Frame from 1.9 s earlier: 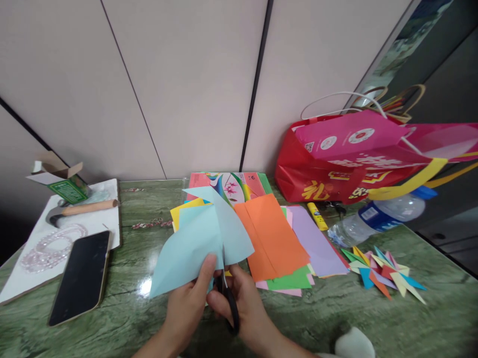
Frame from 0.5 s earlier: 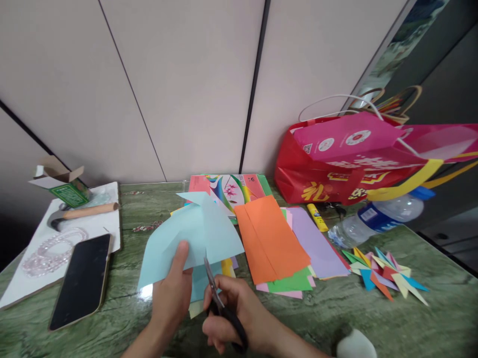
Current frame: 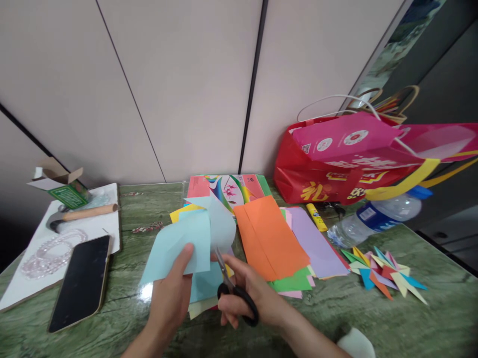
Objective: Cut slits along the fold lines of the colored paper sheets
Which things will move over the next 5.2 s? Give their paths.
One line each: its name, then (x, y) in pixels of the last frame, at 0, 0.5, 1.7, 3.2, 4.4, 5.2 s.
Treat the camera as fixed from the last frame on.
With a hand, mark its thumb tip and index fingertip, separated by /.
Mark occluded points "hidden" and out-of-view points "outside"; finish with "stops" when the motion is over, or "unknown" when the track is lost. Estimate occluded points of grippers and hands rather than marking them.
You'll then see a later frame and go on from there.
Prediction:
black-handled scissors: (231, 288) (228, 289) (234, 290) (236, 297) (236, 294) (228, 286)
light blue paper sheet: (185, 244) (189, 240) (205, 247) (203, 248) (203, 247) (201, 241)
left hand: (193, 242)/(189, 239) (192, 243)/(190, 236) (206, 256)/(204, 262) (207, 260)/(207, 269) (209, 260)/(205, 276) (197, 249)/(194, 250)
right hand: (218, 311)/(207, 266) (215, 308)/(204, 262) (224, 301)/(219, 283) (222, 300)/(218, 288) (217, 292)/(217, 289) (211, 304)/(216, 296)

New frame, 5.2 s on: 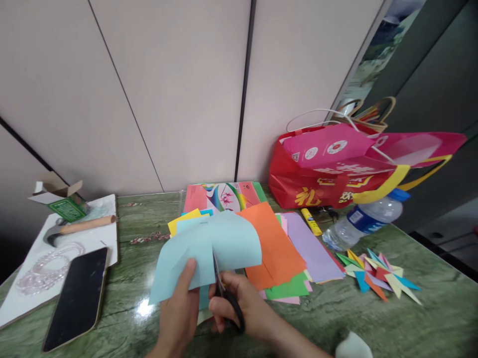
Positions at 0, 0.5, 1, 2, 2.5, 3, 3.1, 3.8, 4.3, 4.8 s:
black-handled scissors: (225, 292) (259, 253) (289, 245) (289, 235) (292, 238) (258, 253) (256, 254) (269, 256) (282, 271) (274, 275)
light blue paper sheet: (198, 249) (191, 254) (181, 254) (264, 252) (274, 251) (289, 282) stops
light blue paper half: hidden hidden (259, 245) (250, 237) (244, 233) (244, 233) (244, 233) hidden hidden hidden
creased light blue paper square: (204, 296) (204, 296) (204, 296) (204, 296) (204, 296) (204, 296) (194, 258) (242, 254) (248, 277) (241, 292)
left hand: (195, 257)/(192, 258) (185, 255)/(177, 239) (194, 250)/(184, 235) (212, 321)/(219, 252) (204, 314)/(217, 254) (199, 283)/(213, 253) (198, 280)/(211, 253) (224, 297)/(250, 280) (207, 279)/(184, 236) (222, 281)/(229, 251)
right hand: (208, 310)/(214, 303) (246, 248)/(253, 248) (276, 248)/(278, 243) (275, 241)/(274, 231) (286, 234)/(285, 223) (242, 254)/(246, 251) (240, 257)/(244, 253) (261, 243)/(246, 243) (256, 265)/(244, 254) (251, 272)/(240, 259)

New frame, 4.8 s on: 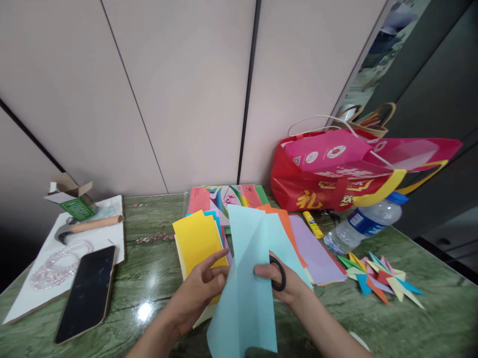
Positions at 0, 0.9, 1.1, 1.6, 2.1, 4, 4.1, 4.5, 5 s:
black-handled scissors: (276, 272) (284, 238) (285, 237) (283, 238) (293, 233) (224, 298) stops
creased light blue paper square: (246, 278) (235, 247) (236, 247) (232, 259) (242, 247) (198, 220) stops
left hand: (227, 277)/(232, 250) (211, 255)/(214, 254) (211, 255)/(216, 253) (208, 253)/(211, 256) (215, 262)/(220, 258) (208, 254)/(210, 254) (207, 254)/(209, 256) (205, 255)/(205, 259) (206, 254)/(206, 254)
right hand: (254, 270)/(243, 258) (265, 241)/(269, 234) (267, 241)/(271, 234) (266, 239)/(270, 234) (276, 229)/(282, 228) (207, 308)/(210, 298) (208, 308)/(210, 298) (211, 315)/(214, 300) (212, 312)/(214, 299)

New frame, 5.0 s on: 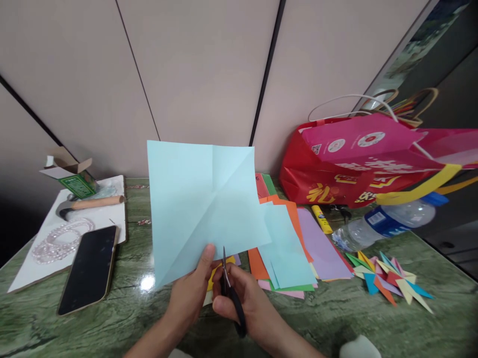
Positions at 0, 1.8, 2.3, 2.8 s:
right hand: (215, 307)/(217, 289) (211, 305)/(220, 292) (211, 307)/(216, 280) (215, 299)/(222, 272)

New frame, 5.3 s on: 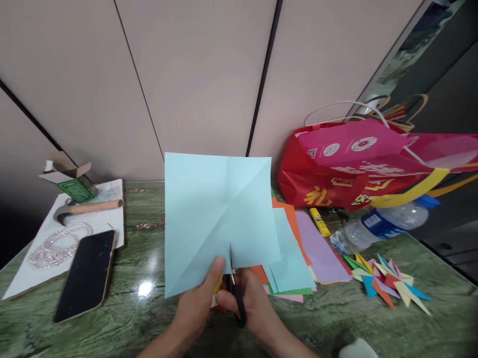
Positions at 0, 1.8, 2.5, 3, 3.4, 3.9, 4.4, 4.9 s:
black-handled scissors: (235, 286) (236, 285) (242, 286) (238, 283) (243, 281) (243, 280) (237, 274) (256, 245)
creased light blue paper square: (220, 218) (222, 219) (209, 243) (203, 235) (192, 243) (198, 243) (194, 218) (206, 255)
left hand: (217, 256)/(212, 248) (222, 257)/(223, 258) (131, 235)/(182, 216) (164, 227)/(178, 222) (187, 248)/(186, 224) (190, 242)/(195, 232) (191, 240)/(193, 225) (197, 267)/(202, 254)
right hand: (217, 304)/(214, 268) (213, 292)/(219, 269) (221, 291)/(231, 274) (218, 296)/(225, 272) (227, 302)/(219, 271) (223, 287)/(222, 268) (230, 283)/(226, 275) (250, 243)/(243, 236)

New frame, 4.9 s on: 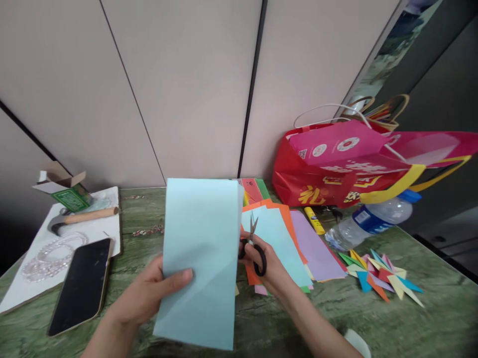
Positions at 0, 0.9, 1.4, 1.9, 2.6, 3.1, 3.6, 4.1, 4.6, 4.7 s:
black-handled scissors: (251, 247) (237, 275) (236, 281) (241, 284) (241, 283) (241, 282) (241, 282) (242, 282) (245, 293) (245, 294)
creased light blue paper square: (202, 259) (207, 224) (210, 224) (217, 234) (216, 235) (216, 235) (218, 236) (216, 235) (214, 240) (214, 240)
left hand: (192, 271)/(198, 258) (188, 241)/(192, 236) (192, 242)/(194, 241) (199, 248)/(199, 254) (197, 249)/(197, 251) (198, 250)/(197, 255) (197, 251)/(197, 253) stops
right hand: (245, 244)/(239, 238) (231, 282)/(221, 259) (227, 300)/(213, 261) (220, 300)/(219, 273) (220, 300)/(217, 272) (219, 299)/(217, 265) (218, 301)/(217, 265) (218, 301)/(218, 272) (221, 296)/(222, 279) (221, 296)/(223, 279)

